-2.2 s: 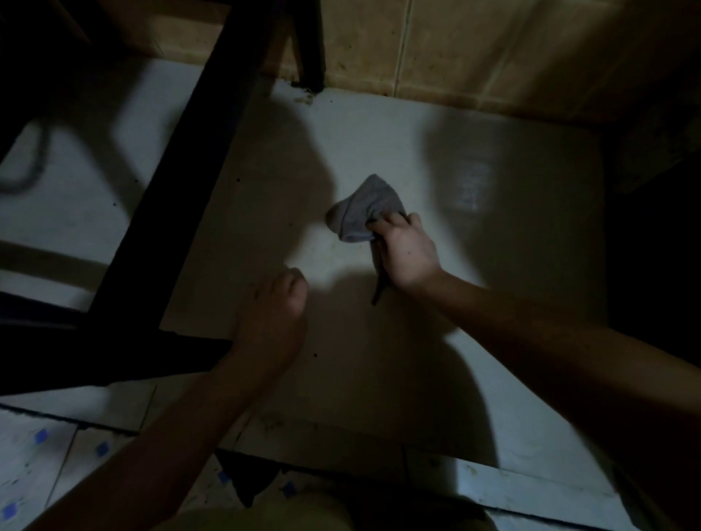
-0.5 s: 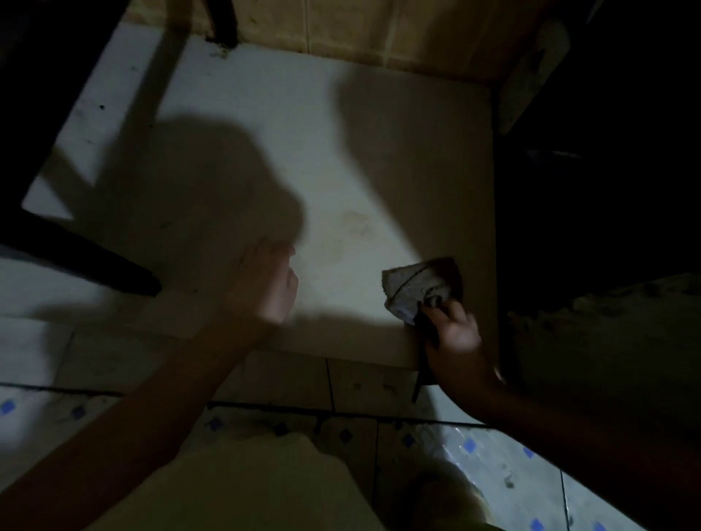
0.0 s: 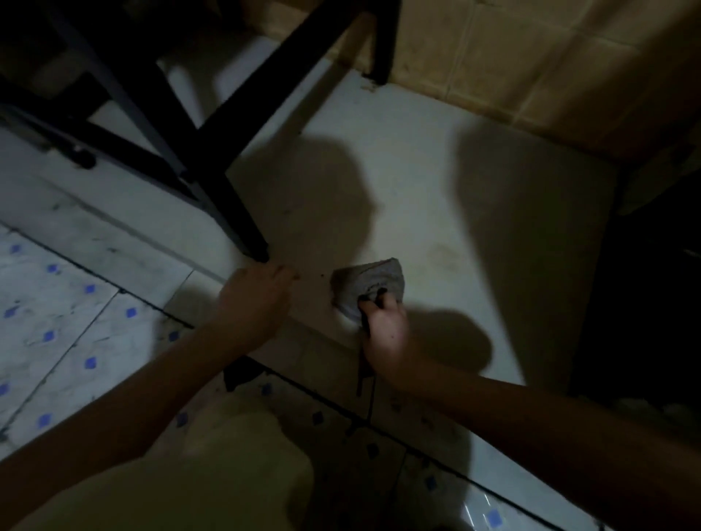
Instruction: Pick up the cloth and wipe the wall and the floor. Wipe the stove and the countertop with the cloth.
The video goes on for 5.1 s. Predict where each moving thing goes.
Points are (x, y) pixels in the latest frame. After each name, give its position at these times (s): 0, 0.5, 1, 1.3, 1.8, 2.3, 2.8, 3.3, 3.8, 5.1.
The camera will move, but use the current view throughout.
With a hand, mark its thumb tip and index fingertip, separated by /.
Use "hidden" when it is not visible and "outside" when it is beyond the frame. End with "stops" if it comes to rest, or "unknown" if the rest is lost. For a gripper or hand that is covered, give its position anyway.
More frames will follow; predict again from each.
gray cloth: (367, 288) (312, 275) (292, 273) (221, 297) outside hidden hidden hidden hidden hidden
left hand: (286, 289)/(294, 270) (193, 306)/(207, 278) (117, 340)/(128, 313) (50, 343)/(55, 309) outside unknown
right hand: (372, 326)/(361, 301) (314, 310)/(307, 289) (296, 314)/(291, 297) (229, 322)/(220, 299) outside unknown

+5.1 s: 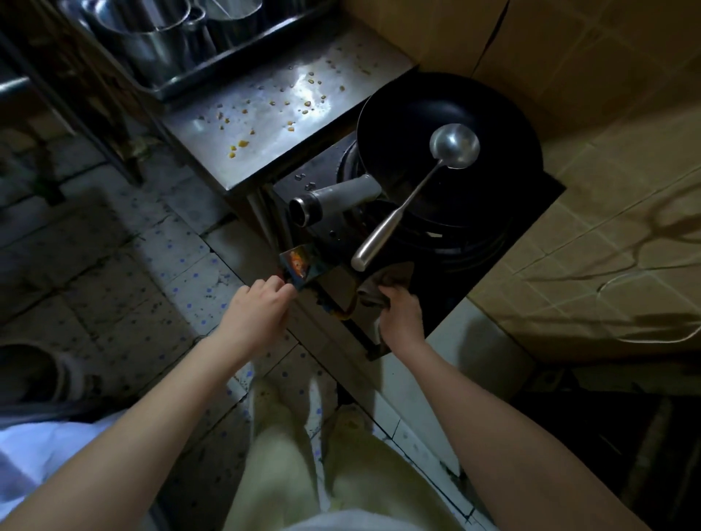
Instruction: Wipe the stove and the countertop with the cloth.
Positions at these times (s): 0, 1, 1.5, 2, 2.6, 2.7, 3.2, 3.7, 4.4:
gray cloth: (383, 285) (366, 256) (308, 187) (314, 193) (315, 159) (312, 170) (313, 183) (297, 161) (231, 132)
left hand: (288, 303)/(294, 286) (237, 216)/(251, 204) (220, 143)/(234, 140) (219, 119)/(234, 119) (203, 107)/(216, 107) (202, 105)/(215, 106) (202, 105)/(216, 105) (179, 112)/(192, 110) (127, 109)/(143, 108)
right hand: (393, 307)/(378, 285) (352, 274)/(360, 258) (297, 202)/(310, 188) (300, 215)/(315, 197) (305, 179)/(318, 160) (302, 195)/(314, 173) (296, 205)/(310, 188) (290, 183)/(301, 165) (229, 150)/(231, 133)

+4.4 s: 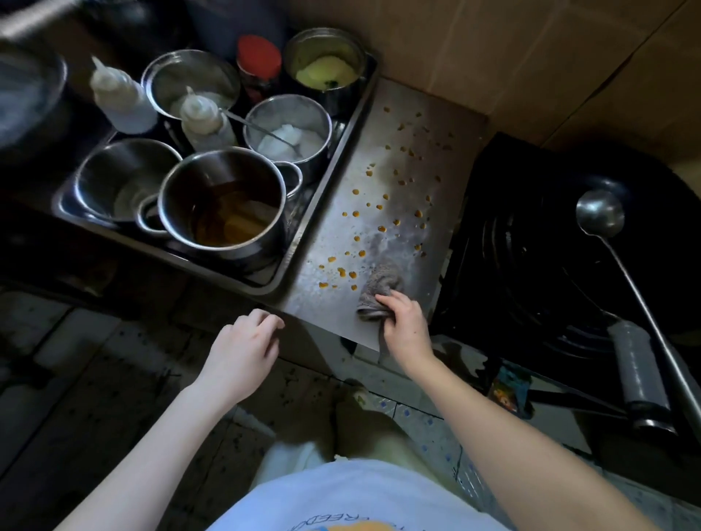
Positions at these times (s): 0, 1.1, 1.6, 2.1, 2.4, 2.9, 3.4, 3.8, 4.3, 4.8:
gray cloth: (379, 293) (361, 263) (330, 237) (377, 240) (346, 245) (348, 202) (329, 233) (377, 194) (409, 210) (398, 216)
left hand: (276, 337)/(281, 320) (273, 328)/(275, 312) (276, 327)/(276, 310) (306, 332)/(312, 303) (300, 339)/(305, 310) (302, 325)/(302, 297) (291, 328)/(295, 298) (318, 303)/(321, 276) (344, 274)/(351, 254) (352, 252)/(359, 230)
right hand: (394, 319)/(377, 293) (379, 298)/(358, 268) (348, 251)/(332, 234) (397, 267)/(378, 243) (371, 269)/(347, 248) (374, 220)/(352, 204) (352, 245)/(331, 231) (398, 214)/(379, 198) (430, 234)/(412, 217) (419, 237)/(400, 224)

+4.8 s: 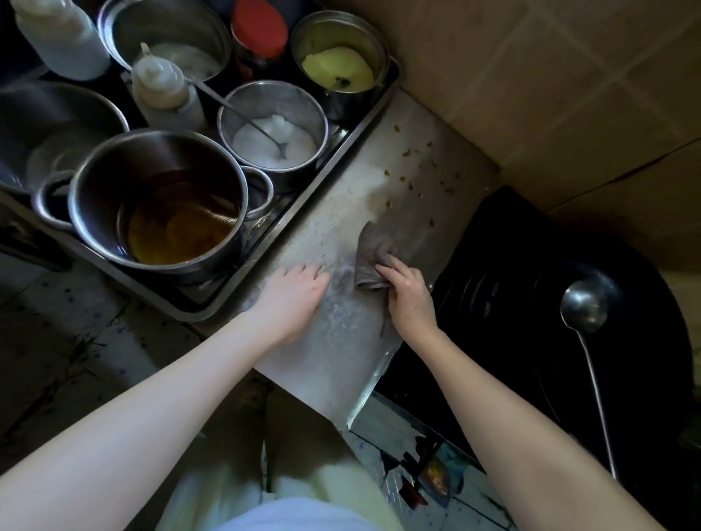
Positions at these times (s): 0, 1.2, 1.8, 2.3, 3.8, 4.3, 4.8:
gray cloth: (379, 255) (439, 183) (450, 157) (393, 146) (301, 244) (312, 244) (255, 320)
left hand: (314, 291)/(329, 266) (335, 250)/(342, 231) (354, 223)/(360, 202) (347, 220)/(351, 199) (253, 357)/(262, 318) (208, 402)/(216, 364) (190, 383)/(198, 344)
right hand: (396, 286)/(378, 264) (442, 200)/(440, 181) (453, 175)/(454, 156) (422, 168)/(402, 149) (327, 266)/(299, 247) (337, 268)/(315, 244) (275, 352)/(253, 328)

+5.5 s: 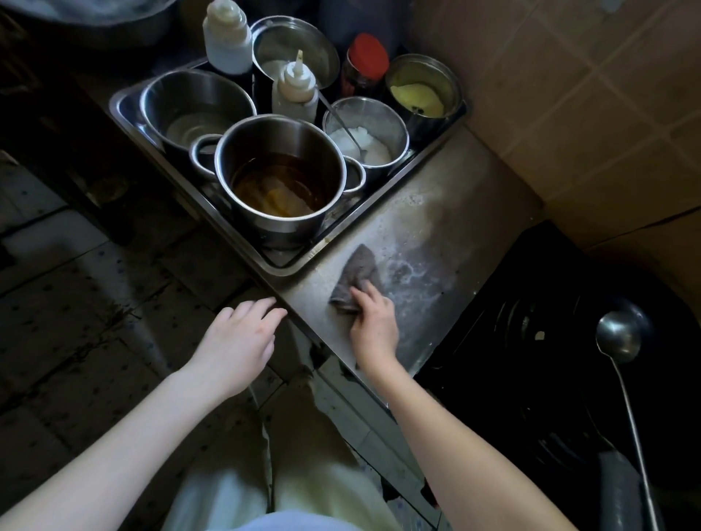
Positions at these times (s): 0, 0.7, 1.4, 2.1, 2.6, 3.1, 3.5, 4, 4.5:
gray cloth: (355, 278) (394, 307) (438, 228) (418, 219) (470, 165) (469, 185) (478, 209) (381, 286) (373, 299)
left hand: (276, 332)/(285, 302) (309, 319)/(320, 293) (347, 294)/(359, 269) (371, 269)/(381, 246) (381, 256)/(388, 232) (382, 270)/(387, 250) (381, 277)/(387, 257) (336, 321)/(346, 296) (290, 351)/(296, 324)
right hand: (366, 318)/(352, 284) (410, 348)/(396, 314) (458, 248)/(444, 224) (445, 235)/(423, 217) (468, 180)/(469, 162) (486, 197)/(476, 183) (485, 224)/(482, 201) (401, 319)/(385, 290) (401, 336)/(379, 305)

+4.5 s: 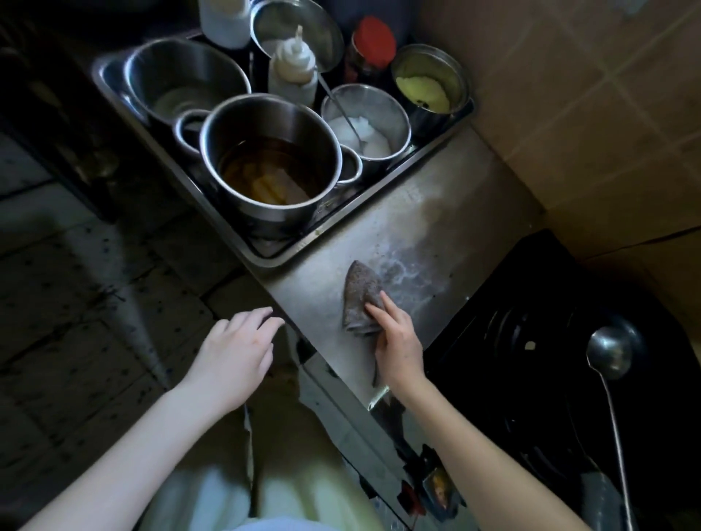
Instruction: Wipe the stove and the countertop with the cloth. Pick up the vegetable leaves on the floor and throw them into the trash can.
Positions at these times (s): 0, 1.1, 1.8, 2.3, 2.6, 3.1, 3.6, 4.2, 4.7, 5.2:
gray cloth: (363, 297) (353, 286) (338, 288) (338, 288) hidden hidden hidden hidden hidden hidden
left hand: (269, 347)/(277, 319) (233, 353)/(250, 318) (435, 489)/(463, 465) outside outside outside outside outside outside outside
right hand: (388, 338)/(367, 304) (358, 341)/(347, 308) outside/(495, 510) outside outside outside outside outside outside outside

